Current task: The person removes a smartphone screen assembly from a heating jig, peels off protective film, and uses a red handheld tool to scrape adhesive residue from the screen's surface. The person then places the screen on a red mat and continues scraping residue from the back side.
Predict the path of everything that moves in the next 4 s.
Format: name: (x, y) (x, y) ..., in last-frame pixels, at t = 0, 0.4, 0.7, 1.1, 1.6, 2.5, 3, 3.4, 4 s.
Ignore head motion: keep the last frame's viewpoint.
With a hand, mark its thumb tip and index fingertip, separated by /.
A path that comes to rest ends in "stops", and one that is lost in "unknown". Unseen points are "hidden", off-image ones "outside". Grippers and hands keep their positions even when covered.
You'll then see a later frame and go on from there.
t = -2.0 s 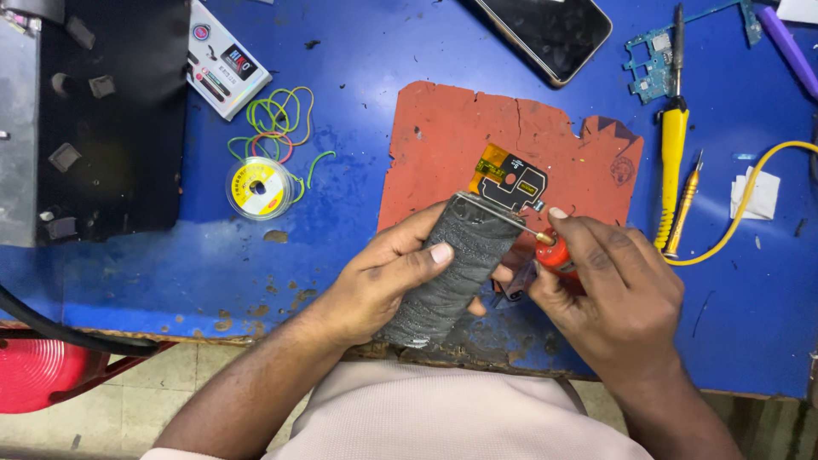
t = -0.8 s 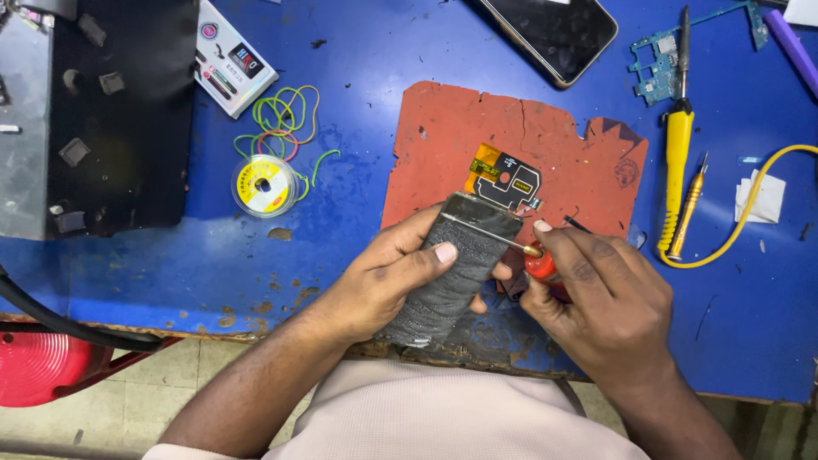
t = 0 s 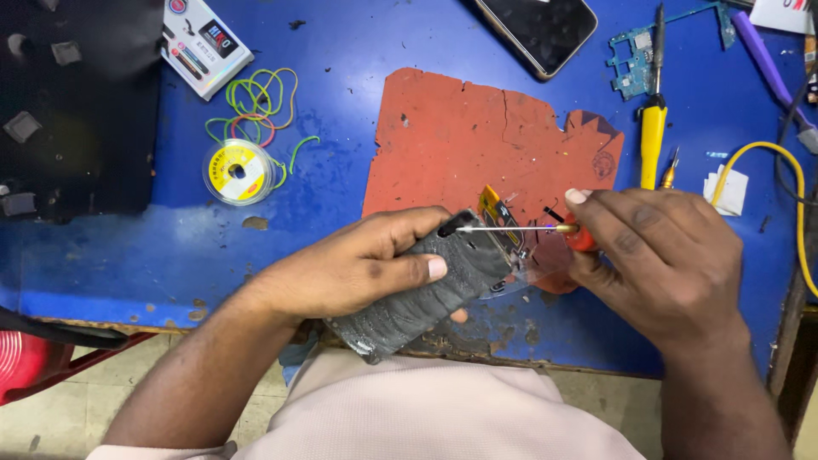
smartphone screen assembly with flex cable: (419, 289) (411, 303) (409, 305) (408, 304) (406, 302) stops
red handheld glue remover tool: (582, 238) (580, 243) (580, 249) (583, 254) (580, 263) (583, 264) (585, 268) (586, 272) (589, 276)
left hand: (447, 268)/(480, 251) (442, 284)/(472, 270) (440, 286)/(466, 274) (440, 287)/(464, 276) (438, 282)/(463, 267) (435, 291)/(459, 278) (435, 289)/(461, 278) (433, 289)/(460, 276) (432, 284)/(459, 269)
right hand: (571, 236)/(582, 199) (557, 250)/(570, 208) (561, 252)/(575, 215) (567, 261)/(577, 220) (565, 269)/(575, 233) (566, 270)/(576, 232) (570, 272)/(578, 235) (572, 277)/(582, 240) (576, 282)/(586, 246)

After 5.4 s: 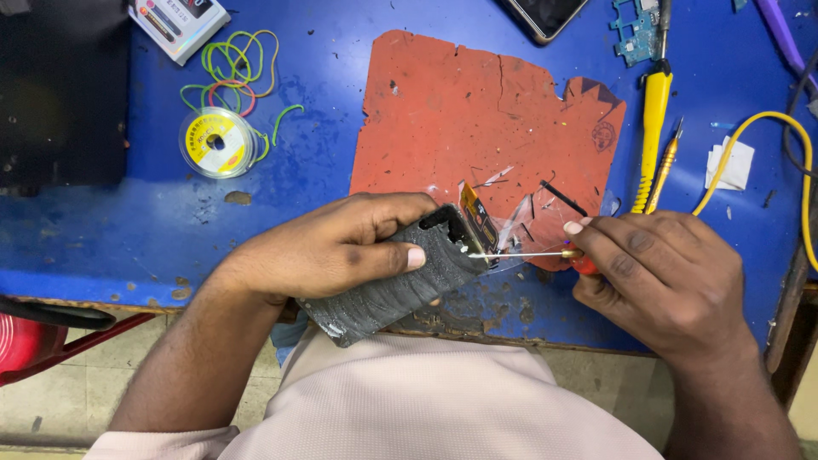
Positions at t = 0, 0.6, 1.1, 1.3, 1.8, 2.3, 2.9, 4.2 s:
smartphone screen assembly with flex cable: (392, 279) (392, 276) (392, 273) (391, 271) (395, 259) (410, 227) (404, 228) (476, 251)
red handheld glue remover tool: (585, 263) (585, 266) (587, 267) (586, 267) (581, 260) (549, 254) (545, 261) (584, 264)
left hand: (424, 261)/(454, 246) (422, 259)/(453, 243) (419, 254)/(457, 231) (418, 254)/(454, 232) (410, 237)/(442, 210) (404, 202)/(425, 168) (396, 191)/(417, 148) (465, 197)/(458, 191)
right hand: (570, 265)/(581, 233) (569, 263)/(580, 232) (570, 267)/(581, 234) (565, 269)/(581, 233) (567, 251)/(579, 223) (537, 251)/(557, 219) (528, 261)/(543, 224) (535, 228)/(580, 195)

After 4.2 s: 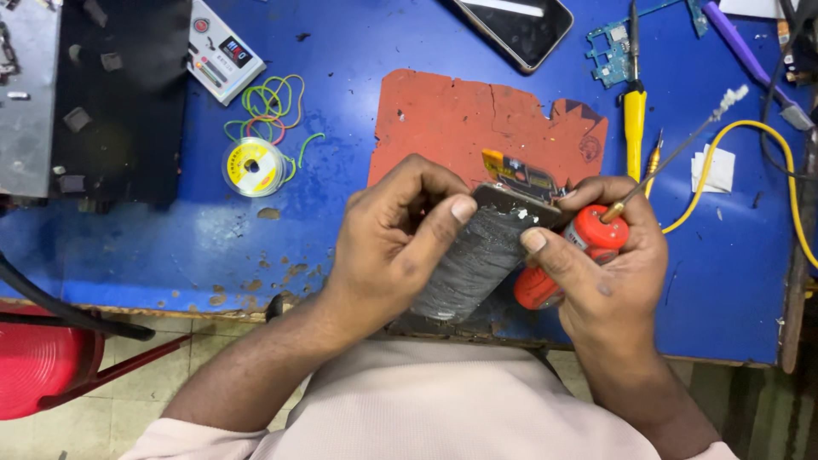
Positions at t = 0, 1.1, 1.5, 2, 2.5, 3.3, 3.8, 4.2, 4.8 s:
smartphone screen assembly with flex cable: (479, 253) (502, 208) (339, 112) stops
red handheld glue remover tool: (573, 253) (589, 231) (703, 261) (740, 253) stops
torn red work mat: (488, 160) (488, 160) (488, 160) (488, 160) (488, 160) (494, 178) (810, 395) outside (344, 176)
clear protective film scrap: (515, 238) (515, 238) (515, 238) (515, 238) (515, 238) (511, 235) (516, 282) (516, 282) hidden
left hand: (468, 207)/(462, 202) (426, 240)/(435, 188) (321, 154)/(294, 91) (369, 213)/(359, 183) (385, 220)/(365, 173) (416, 172)/(420, 131) (660, 458)/(711, 454) (651, 437)/outside (246, 153)/(274, 126)
right hand: (534, 234)/(574, 203) (588, 194)/(628, 173) (665, 230)/(713, 215) (619, 229)/(634, 205) (596, 201)/(605, 182) (600, 169)/(618, 112) (713, 372)/(712, 303) (674, 383)/(675, 335) (478, 297)/(462, 269)

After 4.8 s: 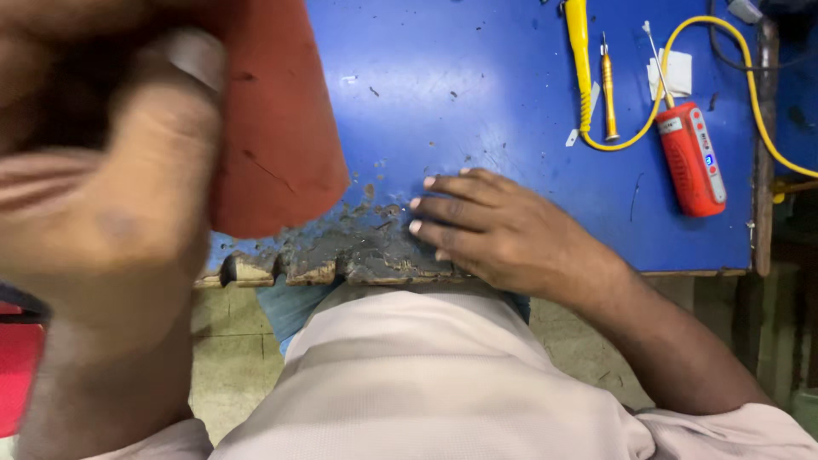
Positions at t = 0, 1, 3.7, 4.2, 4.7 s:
smartphone screen assembly with flex cable: (270, 56) (270, 56) hidden hidden (403, 95)
torn red work mat: (268, 115) (480, 141) (426, 159) stops
left hand: (163, 103)/(186, 69) (412, 106)/(428, 51) unknown
right hand: (448, 248)/(428, 220) (594, 275)/(608, 267) (351, 325)/(292, 314) (357, 327)/(281, 316) (645, 184)/(634, 168)

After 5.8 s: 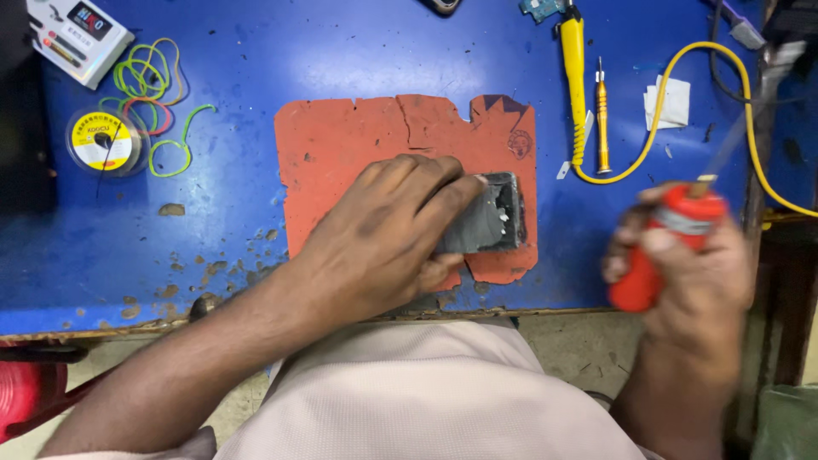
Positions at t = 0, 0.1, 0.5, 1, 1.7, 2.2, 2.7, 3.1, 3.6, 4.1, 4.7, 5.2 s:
smartphone screen assembly with flex cable: (458, 215) (467, 226) (434, 209) (400, 212) (400, 212) (400, 212) (400, 212) (400, 212) (406, 213) (414, 202) (420, 202) (426, 201)
red handheld glue remover tool: (665, 249) (619, 246) (562, 199) (521, 333) (509, 341) (474, 314) (457, 330) (546, 281) (518, 277) (537, 256) (529, 249) (528, 250)
left hand: (456, 265)/(474, 181) (448, 278)/(474, 206) (425, 262)/(435, 208) (437, 305)/(438, 286) (374, 350)/(360, 332) (362, 274)/(358, 260) (326, 301)/(308, 302) (200, 216)/(216, 206) (369, 261)/(353, 198) (413, 262)/(379, 190) (422, 257)/(415, 185) (419, 247)/(415, 184)
right hand: (652, 229)/(656, 206) (598, 237)/(603, 201) (517, 208)/(545, 173) (498, 360)/(486, 290) (492, 373)/(483, 302) (453, 345)/(456, 276) (439, 360)/(439, 294) (516, 293)/(539, 235) (503, 284)/(512, 238) (516, 255)/(539, 214) (505, 253)/(532, 208) (507, 254)/(532, 211)

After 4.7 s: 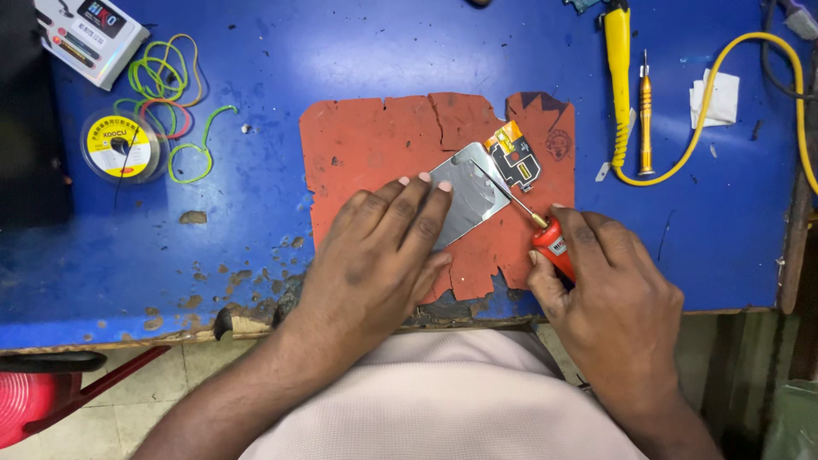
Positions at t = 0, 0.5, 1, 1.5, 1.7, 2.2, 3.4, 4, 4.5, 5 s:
red handheld glue remover tool: (557, 250) (556, 252) (556, 252) (551, 252) (548, 250) (555, 255) (556, 270) (561, 269) (557, 274) (555, 278)
left hand: (446, 259)/(440, 186) (443, 249)/(441, 185) (441, 251)/(437, 185) (441, 248)/(435, 184) stops
right hand: (531, 254)/(560, 208) (533, 255)/(559, 211) (532, 254)/(561, 212) (530, 255)/(557, 212) (529, 257)/(553, 210) (533, 258)/(556, 214) (534, 275)/(559, 229) (537, 271)/(566, 227) (535, 278)/(561, 236) (536, 285)/(557, 239)

